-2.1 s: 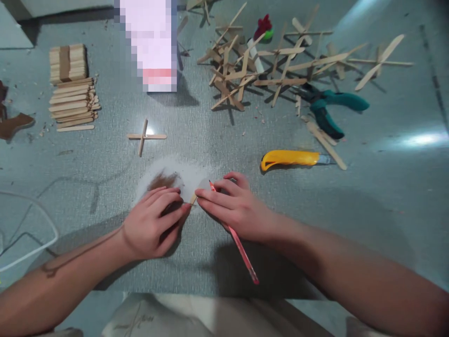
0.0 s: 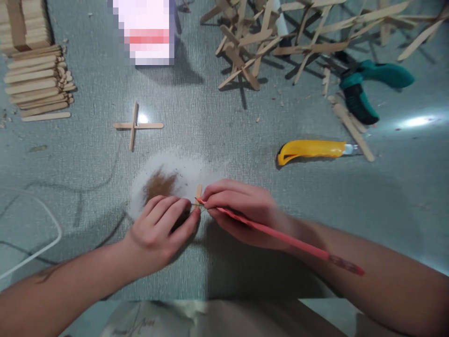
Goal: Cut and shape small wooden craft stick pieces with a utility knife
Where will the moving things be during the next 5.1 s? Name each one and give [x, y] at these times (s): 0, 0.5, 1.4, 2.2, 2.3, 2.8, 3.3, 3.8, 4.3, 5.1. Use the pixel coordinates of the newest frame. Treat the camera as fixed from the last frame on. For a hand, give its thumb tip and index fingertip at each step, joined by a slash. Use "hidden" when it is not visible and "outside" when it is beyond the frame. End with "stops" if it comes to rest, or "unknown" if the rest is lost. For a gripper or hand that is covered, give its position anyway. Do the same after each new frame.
red pencil: [277, 235] [279, 234] [290, 227] stops
right hand: [212, 210]/[205, 216] [213, 210]/[206, 215] [215, 210]/[222, 219] [214, 210]/[224, 220] stops

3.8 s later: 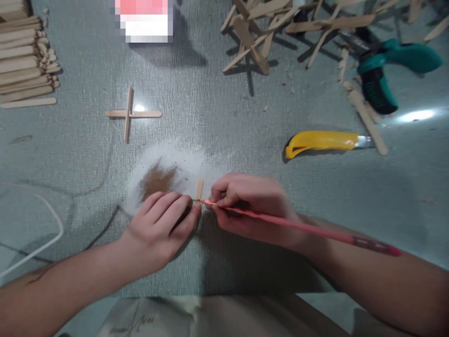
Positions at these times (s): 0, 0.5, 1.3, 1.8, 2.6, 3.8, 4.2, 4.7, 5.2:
red pencil: [299, 226] [298, 225] [299, 225] [242, 236] [243, 234] [243, 237] [245, 239] [247, 239] [318, 233]
right hand: [215, 207]/[229, 218] [216, 205]/[228, 218] [216, 207]/[229, 218] [215, 198]/[198, 194] [215, 194]/[197, 194] [213, 200]/[196, 196] [214, 200]/[196, 199] [214, 198]/[195, 198] [219, 203]/[215, 210]

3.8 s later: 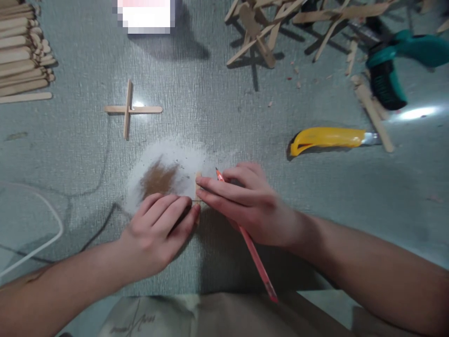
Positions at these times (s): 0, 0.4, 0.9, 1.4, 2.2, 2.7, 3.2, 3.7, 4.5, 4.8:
red pencil: [246, 237] [249, 238] [250, 239] [327, 234] [306, 228] [303, 231] [304, 232] [306, 228] stops
right hand: [216, 199]/[198, 195] [216, 199]/[198, 198] [216, 197]/[197, 197] [222, 202]/[218, 209] [212, 208]/[228, 219] [212, 209]/[231, 222] [214, 209]/[232, 221] [213, 208]/[232, 220] stops

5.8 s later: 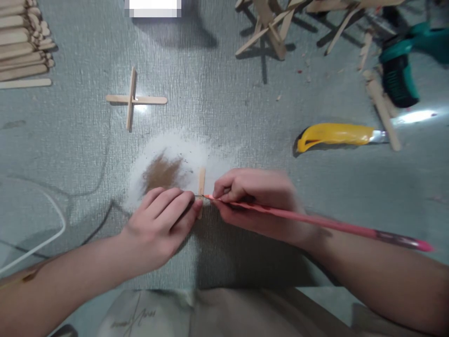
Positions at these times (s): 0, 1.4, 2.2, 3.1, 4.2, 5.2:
red pencil: [316, 221] [248, 231] [252, 234] [252, 233] [252, 234] [315, 263]
clear triangular ruler: [192, 204] [190, 178] [191, 169] stops
left hand: [194, 217]/[200, 205] [188, 214]/[197, 207] [193, 203]/[200, 194] stops
right hand: [217, 202]/[232, 214] [220, 185]/[202, 182] [224, 184]/[205, 185] [223, 184]/[205, 183] [222, 184]/[206, 183] [229, 197]/[220, 201]

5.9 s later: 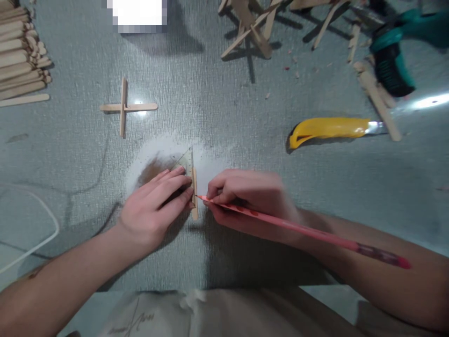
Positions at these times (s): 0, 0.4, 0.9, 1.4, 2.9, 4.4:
red pencil: [302, 229] [300, 229] [300, 226] [296, 222] [312, 221] [230, 230]
wooden craft stick: [195, 194] [195, 194] [195, 194] [195, 193] [194, 194] [187, 198]
clear triangular ruler: [185, 170] [185, 171] [186, 171] [185, 170] [175, 174] [149, 208]
left hand: [188, 203]/[194, 192] [187, 204]/[194, 193] [185, 203]/[195, 193] [186, 204]/[194, 194] [189, 204]/[188, 197] [169, 231]/[177, 217]
right hand: [212, 203]/[223, 216] [212, 203]/[224, 215] [212, 202]/[224, 216] [210, 197]/[225, 211] [214, 199]/[224, 209] [210, 199]/[193, 197]

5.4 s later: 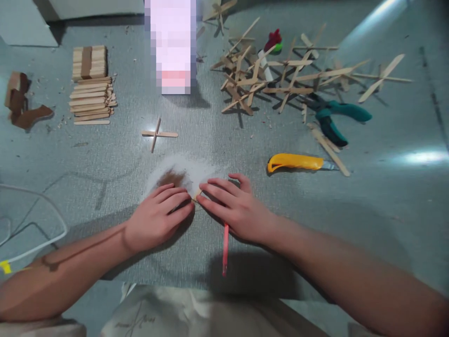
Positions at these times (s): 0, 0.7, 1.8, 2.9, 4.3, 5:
red pencil: [227, 232] [227, 232] [227, 232] [278, 224] [277, 232] [278, 231]
clear triangular ruler: [177, 194] [181, 194] [188, 184] stops
right hand: [214, 205]/[199, 200] [217, 206]/[201, 200] [214, 195]/[200, 193] [209, 196]/[212, 199] [204, 193]/[213, 202] [205, 193]/[215, 202]

